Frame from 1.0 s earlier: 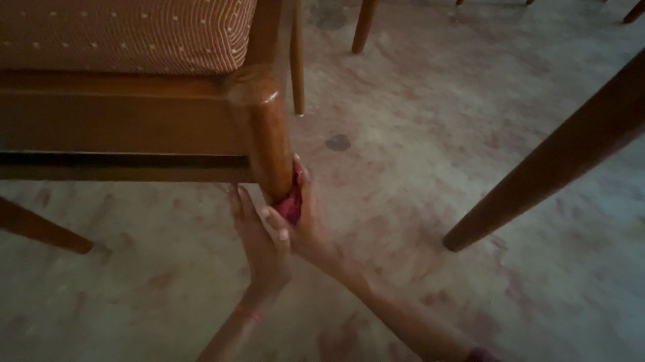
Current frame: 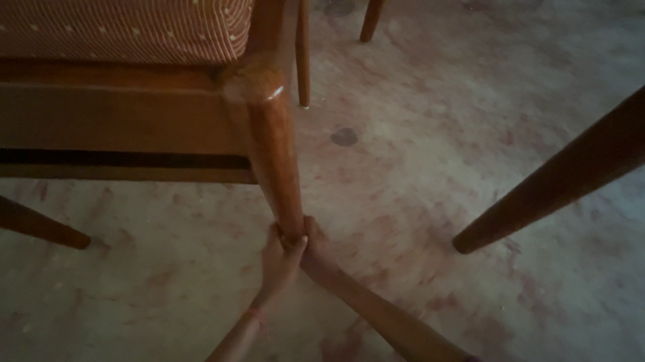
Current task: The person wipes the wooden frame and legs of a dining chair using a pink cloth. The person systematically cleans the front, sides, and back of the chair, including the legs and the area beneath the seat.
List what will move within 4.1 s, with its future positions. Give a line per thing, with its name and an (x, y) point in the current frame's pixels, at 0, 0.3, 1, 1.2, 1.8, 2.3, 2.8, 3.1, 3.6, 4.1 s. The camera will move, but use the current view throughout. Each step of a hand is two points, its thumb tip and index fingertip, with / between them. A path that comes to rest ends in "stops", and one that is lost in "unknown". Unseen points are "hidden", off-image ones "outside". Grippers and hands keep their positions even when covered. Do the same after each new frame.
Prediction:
pink cloth: hidden hidden (283, 158) (236, 159) (143, 125) (175, 99) outside (35, 67) outside outside
left hand: (305, 236)/(288, 219) (296, 232)/(274, 207) (210, 179)/(152, 140) (129, 146)/(73, 89) (58, 134)/outside (42, 136)/outside (21, 104)/outside outside outside outside
right hand: (284, 238)/(297, 218) (284, 236)/(298, 210) (239, 198)/(225, 174) (210, 198)/(191, 182) (118, 178)/(93, 161) (117, 127)/(133, 82) outside (21, 120)/(16, 80) outside (8, 99)/outside

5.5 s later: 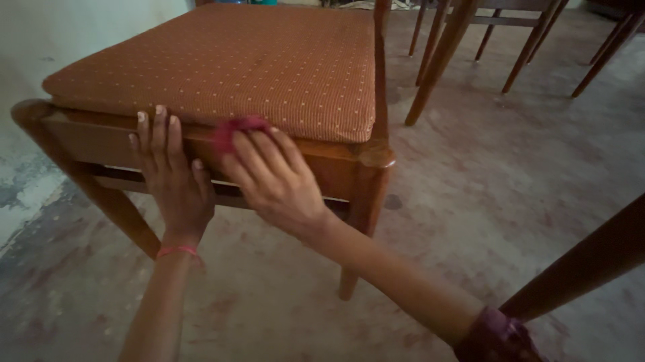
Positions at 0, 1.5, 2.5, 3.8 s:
pink cloth: (240, 136) (176, 140) (167, 119) (164, 120)
left hand: (195, 156)/(174, 118) (129, 146)/(99, 114) (96, 146)/(60, 106) (60, 138)/(72, 109)
right hand: (240, 173)/(233, 150) (183, 191)/(154, 154) (166, 159)/(134, 122) (161, 157)/(130, 112)

